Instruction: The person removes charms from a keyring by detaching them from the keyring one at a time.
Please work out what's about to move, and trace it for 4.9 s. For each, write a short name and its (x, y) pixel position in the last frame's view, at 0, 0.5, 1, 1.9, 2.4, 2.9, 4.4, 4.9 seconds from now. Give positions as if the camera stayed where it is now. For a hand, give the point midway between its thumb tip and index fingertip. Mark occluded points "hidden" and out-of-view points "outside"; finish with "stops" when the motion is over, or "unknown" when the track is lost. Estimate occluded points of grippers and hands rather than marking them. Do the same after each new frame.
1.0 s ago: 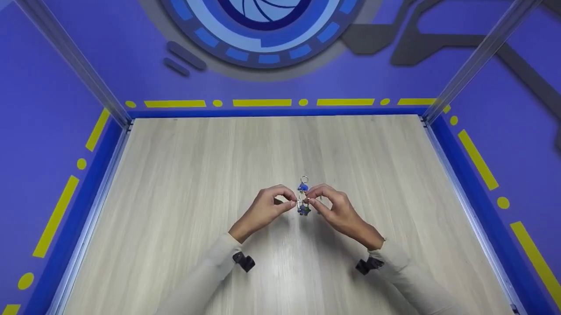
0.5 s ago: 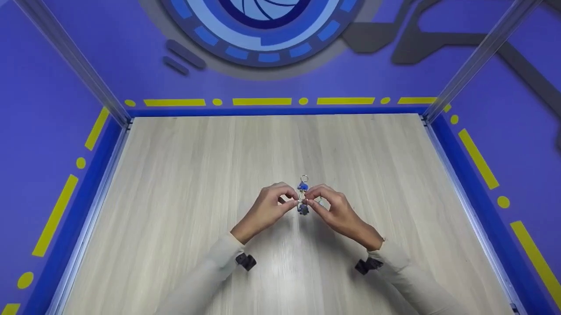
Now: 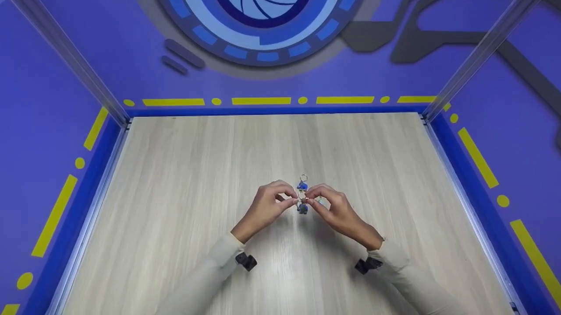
silver metal keyring: (299, 199) (298, 200) (298, 200) (297, 200) (298, 200) (298, 201) (289, 203) (288, 207)
dark gray-blue charm with small ring: (302, 208) (303, 209) (302, 208) (301, 210) (299, 213) (301, 213) (320, 203) (319, 189)
left hand: (301, 203) (299, 202) (300, 202) (298, 201) (299, 202) (300, 203) (290, 204) (289, 208)
right hand: (311, 204) (310, 204) (309, 204) (309, 205) (308, 207) (308, 208) (328, 197) (324, 181)

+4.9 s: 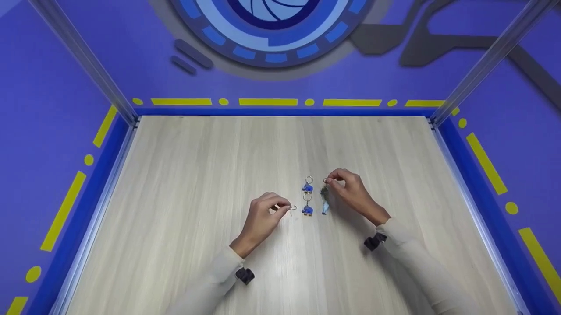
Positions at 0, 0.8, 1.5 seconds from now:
right hand: (329, 184) (327, 169) (332, 173)

